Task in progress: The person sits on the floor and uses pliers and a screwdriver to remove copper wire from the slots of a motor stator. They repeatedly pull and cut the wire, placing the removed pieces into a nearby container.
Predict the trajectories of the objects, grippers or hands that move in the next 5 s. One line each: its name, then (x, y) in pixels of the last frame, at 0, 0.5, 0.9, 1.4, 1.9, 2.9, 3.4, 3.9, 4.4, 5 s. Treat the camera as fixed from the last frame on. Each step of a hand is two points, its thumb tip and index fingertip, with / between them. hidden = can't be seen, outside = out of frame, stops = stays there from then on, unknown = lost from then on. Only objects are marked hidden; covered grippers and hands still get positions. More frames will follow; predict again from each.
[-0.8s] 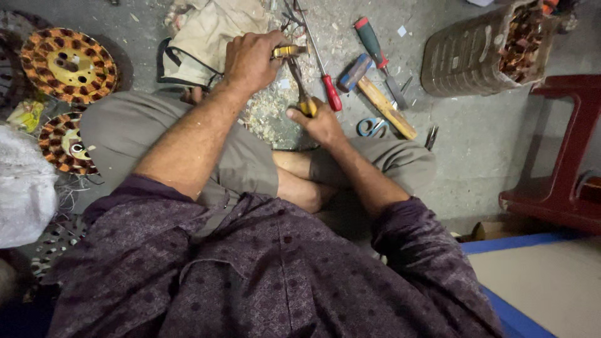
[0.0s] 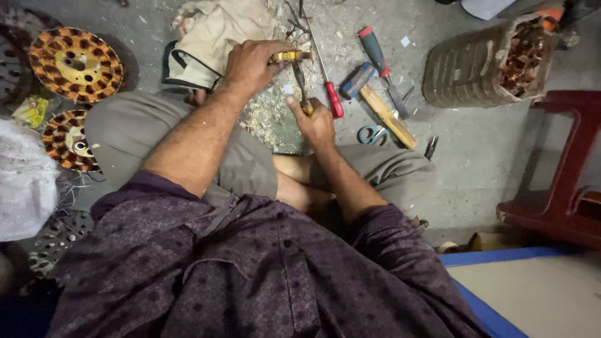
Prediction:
small motor stator with copper windings: (288, 57) (289, 54) (287, 49) (281, 45) (280, 41) (280, 41) (279, 57) (284, 41) (286, 45) (285, 49)
yellow-handled pliers: (302, 91) (306, 92) (307, 86) (303, 81) (308, 70) (308, 65) (312, 67) (316, 73) (300, 82) (296, 81)
left hand: (282, 69)/(293, 48) (280, 66)/(286, 45) (281, 63)/(284, 43) (276, 62)/(276, 36) (278, 57)/(276, 33) (278, 58)/(271, 34) (284, 58)/(275, 44) (276, 57)/(278, 35) (278, 58)/(279, 37) (276, 61)/(281, 41)
right hand: (284, 94)/(302, 106) (295, 96)/(314, 91) (310, 94)/(323, 82) (304, 97)/(310, 93) (298, 97)/(312, 85) (311, 84)/(328, 61) (313, 88)/(324, 67) (305, 94)/(308, 78) (296, 104)/(297, 93) (292, 96)/(308, 79)

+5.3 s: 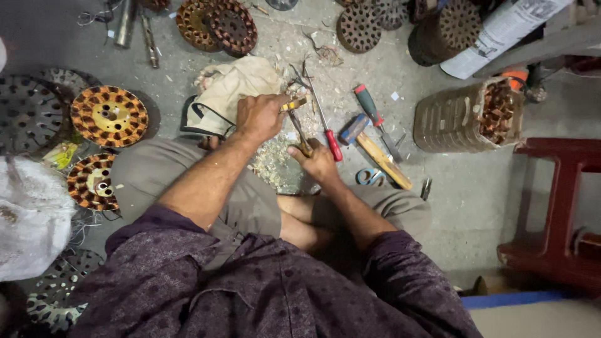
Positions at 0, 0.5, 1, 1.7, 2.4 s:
right hand: (287, 148)/(303, 143) (283, 149)/(303, 146) (286, 137)/(305, 143) (298, 148)/(299, 137) (301, 143)/(312, 132)

